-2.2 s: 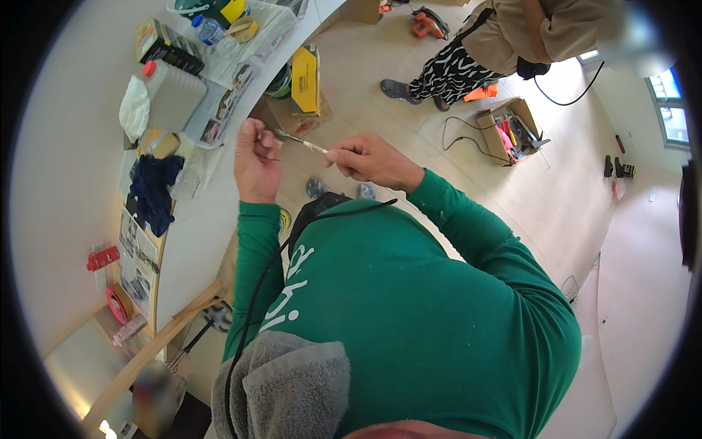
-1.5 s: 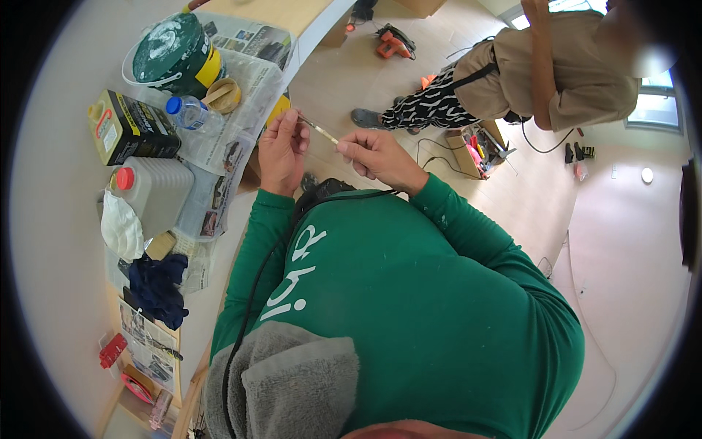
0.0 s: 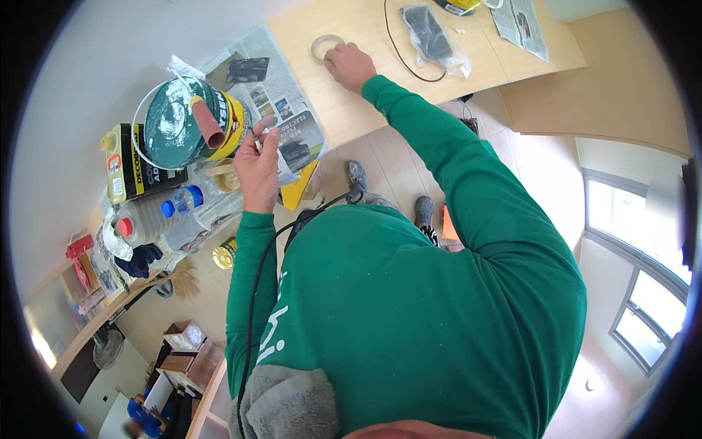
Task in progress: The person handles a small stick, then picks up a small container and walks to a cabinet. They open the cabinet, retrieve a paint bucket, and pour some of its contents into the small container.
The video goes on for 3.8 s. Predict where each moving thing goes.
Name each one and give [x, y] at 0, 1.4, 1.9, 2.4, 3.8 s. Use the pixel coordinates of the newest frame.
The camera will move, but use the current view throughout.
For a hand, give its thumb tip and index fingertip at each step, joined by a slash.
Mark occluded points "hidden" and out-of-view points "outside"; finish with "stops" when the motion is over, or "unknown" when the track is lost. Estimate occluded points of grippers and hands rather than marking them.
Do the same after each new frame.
small thin paintbrush: [259, 138] [268, 189] [271, 192] [267, 194] hidden
roll of masking tape: [327, 47] [301, 178] [308, 178] [296, 186] [296, 190]
left hand: [274, 130]/[273, 120] [284, 183]/[280, 171] [281, 188]/[288, 186] [275, 194]/[277, 178] [277, 195]/[277, 184]
right hand: [322, 66]/[326, 58] [306, 202]/[308, 188] [307, 186]/[308, 175] [287, 192]/[290, 189] [288, 192]/[291, 185]

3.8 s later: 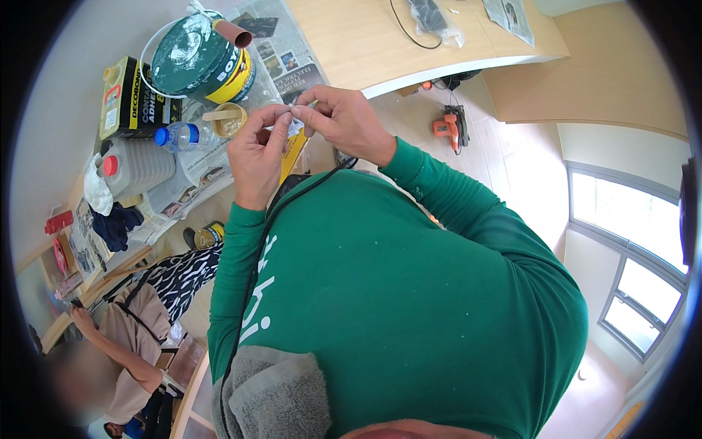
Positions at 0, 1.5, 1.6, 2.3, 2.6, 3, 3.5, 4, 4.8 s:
roll of masking tape: [306, 114] [289, 125] [289, 123] [284, 122] [282, 123] [284, 121] [284, 122] [284, 122] [281, 127]
left hand: [286, 118]/[286, 109] [266, 130]/[265, 128] [267, 130]/[265, 128] [266, 128]/[266, 129] [266, 131]/[265, 131] [265, 127]/[266, 131] [264, 129]/[269, 131] [264, 129]/[269, 134] [263, 134]/[263, 139]
right hand: [299, 112]/[300, 111] [299, 133]/[288, 112] [298, 131]/[285, 112] [281, 119]/[284, 123] [277, 121]/[278, 125] [278, 122]/[277, 118] [278, 125]/[280, 121] [275, 126]/[275, 124] [283, 133]/[270, 124]

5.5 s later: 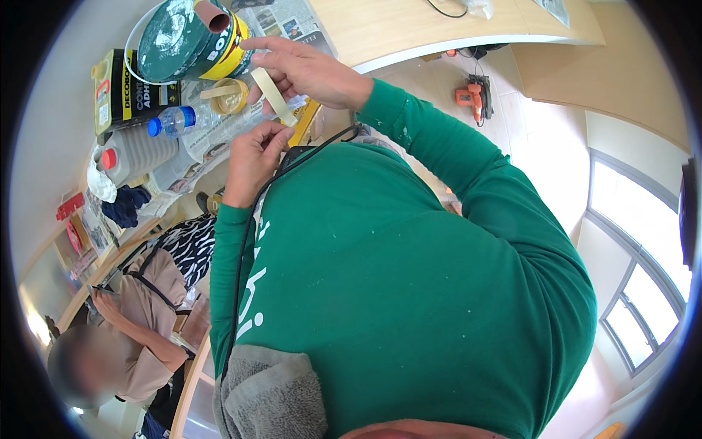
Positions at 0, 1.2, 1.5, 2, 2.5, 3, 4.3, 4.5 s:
roll of masking tape: [270, 90] [286, 105] [287, 104] [285, 101] [287, 99] [297, 108] [290, 97] [292, 95]
left hand: [290, 132]/[288, 136] [261, 115]/[261, 110] [262, 116]/[266, 111] [268, 112]/[269, 108] [267, 114]/[271, 109] [265, 114]/[270, 110] [265, 100]/[268, 97] [267, 97]/[271, 92]
right hand: [259, 58]/[244, 53] [287, 106]/[281, 104] [281, 102]/[282, 102] [278, 102]/[279, 98] [278, 110]/[269, 96] [277, 84]/[277, 84] [278, 97]/[276, 91] [280, 97]/[280, 89]

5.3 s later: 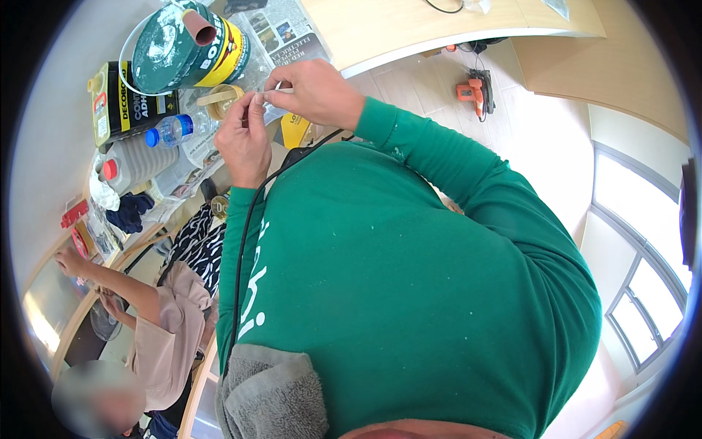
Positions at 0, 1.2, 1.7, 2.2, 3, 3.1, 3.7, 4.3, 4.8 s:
small thin paintbrush: hidden [235, 117] [244, 110] [249, 109] [256, 102] [254, 102] [259, 103] [260, 103] [266, 115]
roll of masking tape: [283, 94] [319, 45] stops
left hand: [258, 98]/[255, 94] [199, 100]/[215, 87] [197, 103]/[211, 93] [201, 104]/[214, 93] [208, 105]/[216, 95] [207, 107]/[214, 98] [212, 107]/[220, 97] [208, 111]/[223, 100] [215, 121]/[231, 108]
right hand: [270, 97]/[272, 90] [242, 125]/[240, 126] [251, 114]/[256, 118] [258, 116]/[262, 109] [266, 109]/[271, 100] [264, 107]/[267, 100] [271, 107]/[273, 100] [273, 108]/[277, 101] [276, 120]/[281, 113]

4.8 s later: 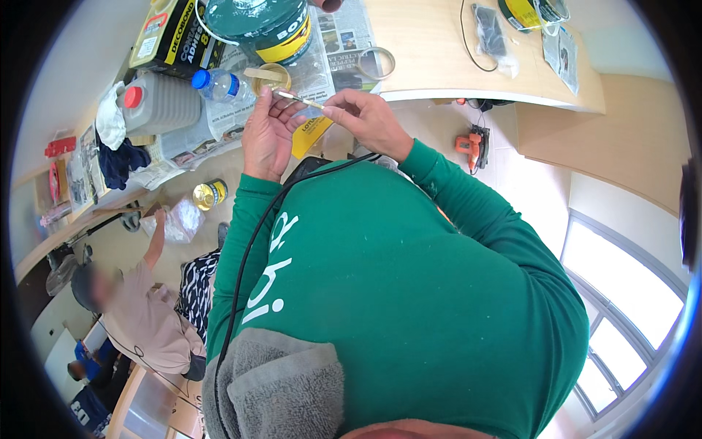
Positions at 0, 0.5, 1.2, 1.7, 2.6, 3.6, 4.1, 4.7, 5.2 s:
small thin paintbrush: [316, 105] [323, 94] [331, 95] [323, 110] [346, 86] [368, 74] [356, 13] hidden hidden
left hand: [263, 92]/[282, 87] [273, 96]/[285, 87] [296, 115]/[286, 103] [279, 125]/[280, 120] [287, 130]/[294, 124] [281, 187]/[283, 183] [270, 235]/[273, 232] [269, 261]/[278, 257] [252, 273]/[254, 262]
right hand: [327, 112]/[329, 109] [337, 99]/[336, 97] [347, 96]/[344, 93] [339, 109]/[335, 107] [357, 67]/[343, 82] [369, 80]/[365, 71] [346, 22]/[350, 26] [325, 143]/[321, 132] [294, 150]/[297, 140]

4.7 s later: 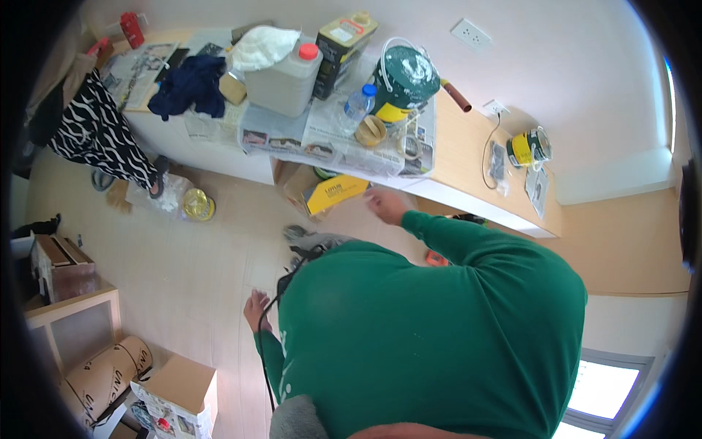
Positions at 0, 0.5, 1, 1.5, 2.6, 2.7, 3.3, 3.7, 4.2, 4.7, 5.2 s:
small plastic cup with wooden stirrer: [370, 132] [370, 132] [370, 132] [370, 132] [370, 132] [370, 132] [370, 132] [370, 132] [370, 132] [373, 133] [334, 186]
left hand: [252, 290]/[260, 292] [231, 293]/[234, 285] [184, 287]/[190, 278] [154, 328]/[160, 326] [77, 268]/[81, 270] [82, 271]/[86, 273] [110, 274]/[113, 275] [135, 225]/[139, 228] [209, 178]/[210, 183] [207, 187]/[209, 191] [240, 221]/[243, 216]
right hand: [369, 203]/[366, 194] [323, 202]/[326, 197] [186, 184]/[190, 184] [161, 216]/[168, 216] [200, 314]/[205, 308] [201, 325]/[207, 320] [204, 284]/[205, 284] [240, 331]/[242, 331] [289, 271]/[305, 272] [359, 145]/[390, 129] [324, 207]/[353, 173]

